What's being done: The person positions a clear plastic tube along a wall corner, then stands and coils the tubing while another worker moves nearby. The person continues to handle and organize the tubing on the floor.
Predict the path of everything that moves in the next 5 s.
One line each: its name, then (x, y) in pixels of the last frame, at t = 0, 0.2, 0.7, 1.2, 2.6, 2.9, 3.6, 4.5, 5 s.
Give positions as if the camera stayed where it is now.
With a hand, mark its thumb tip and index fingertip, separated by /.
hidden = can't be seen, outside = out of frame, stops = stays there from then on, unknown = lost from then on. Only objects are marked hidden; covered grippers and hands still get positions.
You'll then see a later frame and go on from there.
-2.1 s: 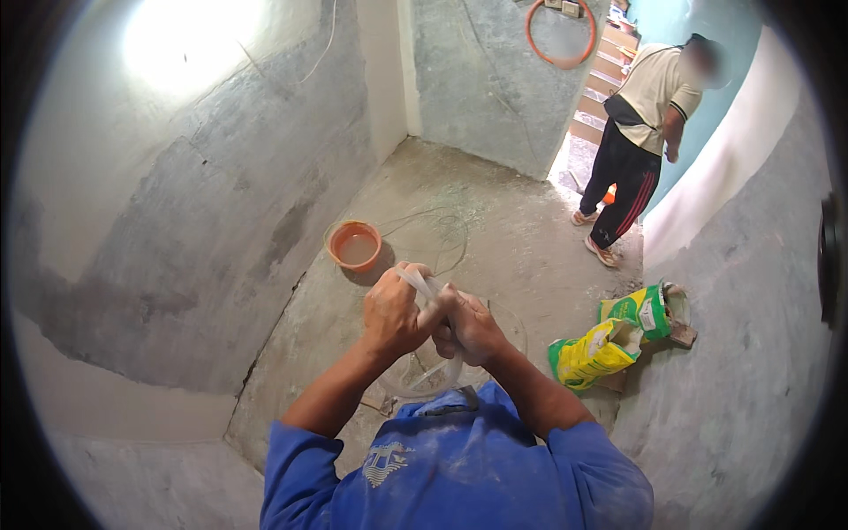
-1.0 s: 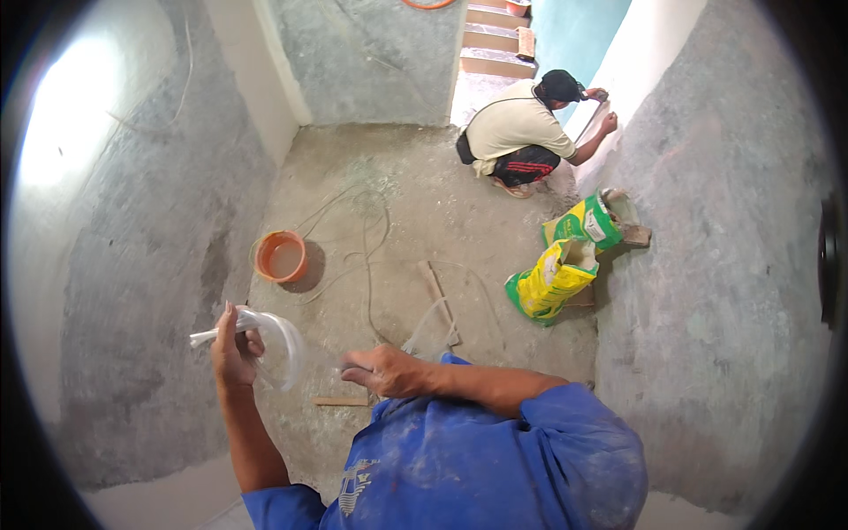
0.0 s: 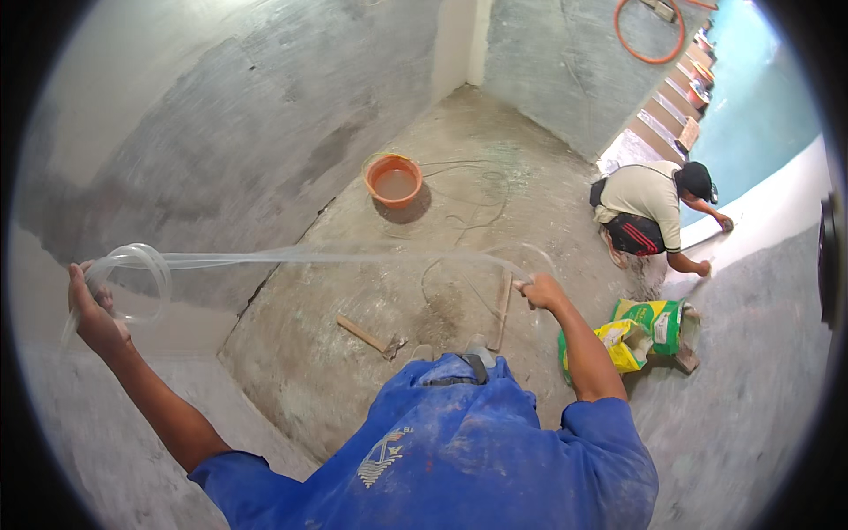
clear plastic tubing: (252, 258) (300, 225) (475, 266) (491, 256) (468, 269) (460, 282) (440, 332) stops
left hand: (81, 272)/(92, 266) (130, 253)/(133, 239) (428, 313)/(450, 272) (437, 289)/(456, 258) (432, 293)/(469, 266) (427, 317)/(471, 296) (434, 345)/(448, 335) (427, 356)/(440, 347) (425, 353)/(438, 345)
right hand: (515, 285)/(526, 296) (490, 282)/(500, 290) (469, 261)/(466, 271) (479, 265)/(474, 270) (445, 319)/(446, 313) (448, 344)/(448, 341) (447, 377)/(445, 371) (439, 382)/(439, 374) (437, 378)/(438, 372)

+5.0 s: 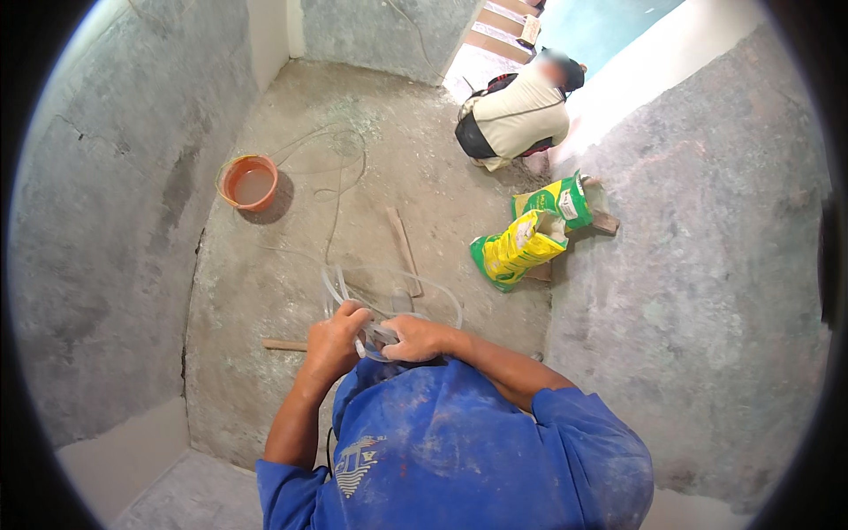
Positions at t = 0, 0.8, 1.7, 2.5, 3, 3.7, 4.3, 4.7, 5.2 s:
clear plastic tubing: (360, 305) (346, 300) (189, 333) (248, 329) (249, 337) (257, 325) (264, 321) stops
left hand: (361, 335)/(370, 321) (348, 317)/(354, 300) (157, 330)/(150, 317) (215, 329)/(212, 319) (215, 332)/(213, 323) (222, 322)/(219, 311) (235, 316)/(233, 306) stops
right hand: (387, 353)/(384, 346) (373, 346)/(373, 334) (383, 329)/(379, 323) (399, 337)/(396, 330) stops

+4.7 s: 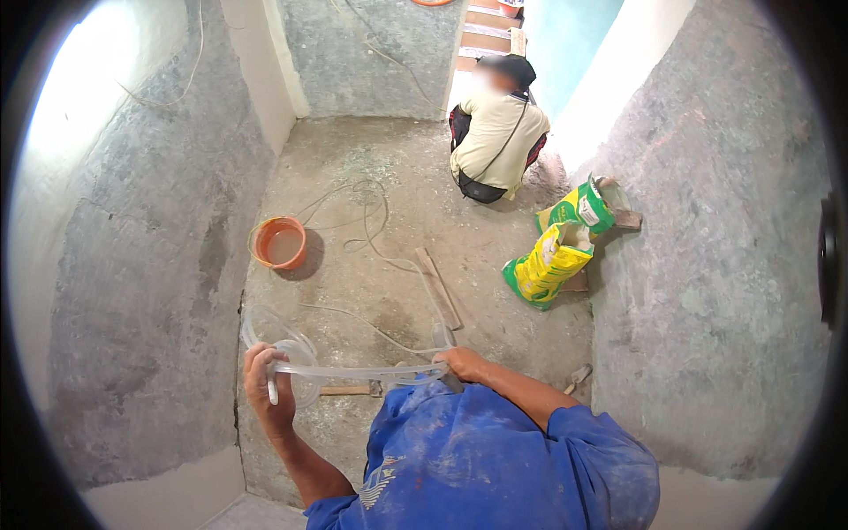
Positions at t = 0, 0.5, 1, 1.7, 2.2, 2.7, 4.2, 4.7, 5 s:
clear plastic tubing: (310, 368) (309, 366) (308, 366) (310, 368) (313, 367) (313, 367) (340, 370) (336, 365) (333, 367)
left hand: (282, 366)/(279, 358) (284, 363)/(280, 355) (282, 363)/(277, 354) (283, 365)/(279, 355) (287, 362)/(282, 353) (286, 362)/(282, 353) (321, 367)/(320, 357) stops
right hand: (441, 369)/(437, 368) (437, 373)/(436, 368) (436, 371)/(436, 367) (436, 370)/(436, 368) (439, 370)/(439, 368) (437, 369)/(437, 368) (488, 358)/(495, 347) (481, 359)/(483, 348) (480, 359)/(480, 350)

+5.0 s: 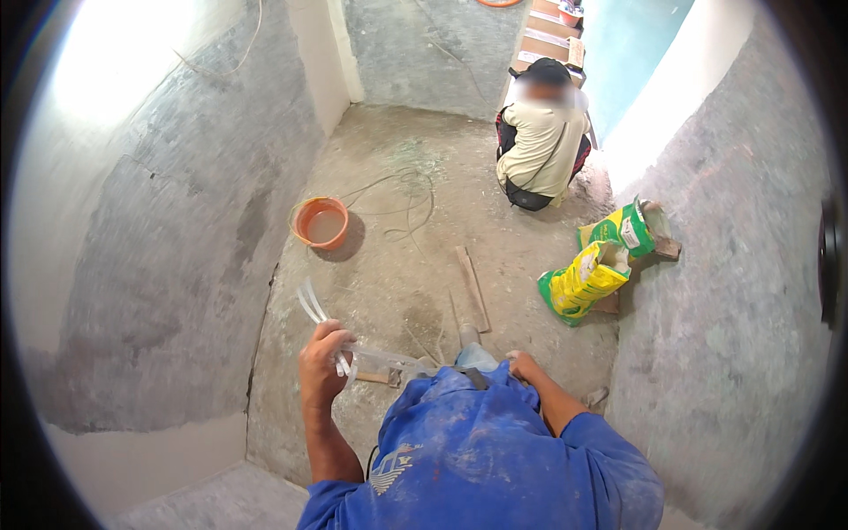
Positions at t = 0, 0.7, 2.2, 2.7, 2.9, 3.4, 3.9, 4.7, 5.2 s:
clear plastic tubing: (360, 352) (367, 353) (364, 350) (360, 347) (361, 347) (362, 344) (364, 342) (344, 324) (255, 396)
left hand: (348, 350)/(350, 339) (353, 349)/(356, 337) (351, 347)/(356, 335) (351, 346)/(356, 334) (351, 347)/(357, 334) (353, 343)/(360, 331) (356, 341)/(359, 329) (366, 369)/(363, 362) (235, 419)/(222, 415)
right hand: (504, 366)/(506, 357) (507, 366)/(506, 359) (501, 366)/(501, 358) (499, 365)/(501, 357) (497, 365)/(500, 359) (496, 365)/(498, 360) (498, 367)/(502, 358) (410, 346)/(422, 348) (454, 304)/(452, 305)

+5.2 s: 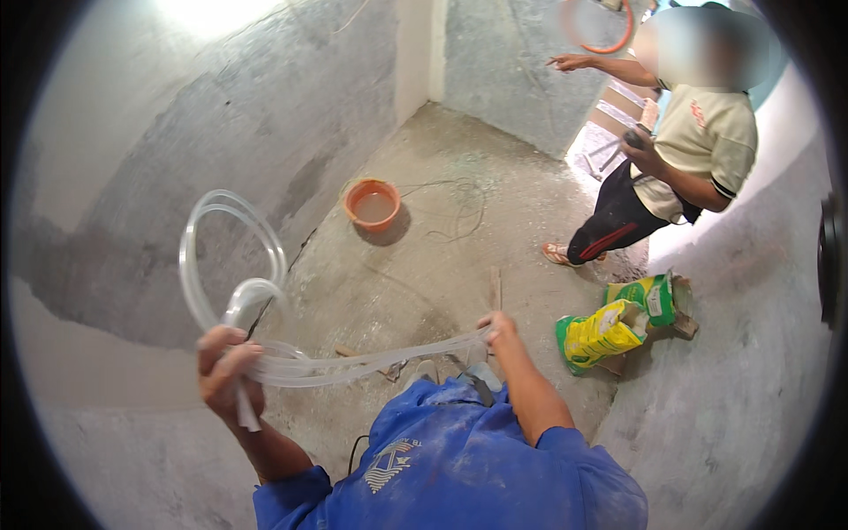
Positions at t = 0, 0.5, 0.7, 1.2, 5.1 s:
clear plastic tubing: (272, 344) (259, 433) (259, 457) (276, 434) (648, 184)
left hand: (262, 360)/(251, 352) (177, 453)/(172, 449) (182, 471)/(179, 470) (183, 474)/(176, 472) (616, 156)/(616, 150)
right hand: (482, 316)/(479, 317) (448, 208)/(450, 212) (364, 126)/(360, 132) (517, 188)/(508, 182) unknown

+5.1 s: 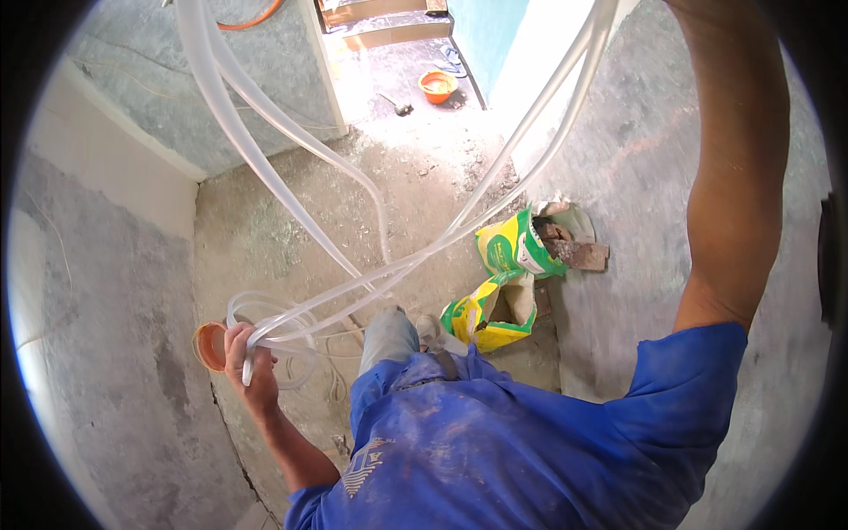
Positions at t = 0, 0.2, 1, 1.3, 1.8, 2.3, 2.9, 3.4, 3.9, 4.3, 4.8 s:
clear plastic tubing: (358, 285) (349, 256) (313, 112) (307, 138) (274, 162) (305, 156) (290, 175) (294, 172) (298, 156) (305, 154) (297, 138)
left hand: (263, 343)/(258, 332) (259, 317)/(254, 305) (258, 160)/(261, 148) (267, 168)/(267, 156) (287, 162)/(279, 155) (314, 142)/(303, 136) (305, 158)/(296, 154) (317, 160)/(304, 154) (328, 158)/(314, 147) (326, 163)/(315, 155) (342, 128)/(332, 121)

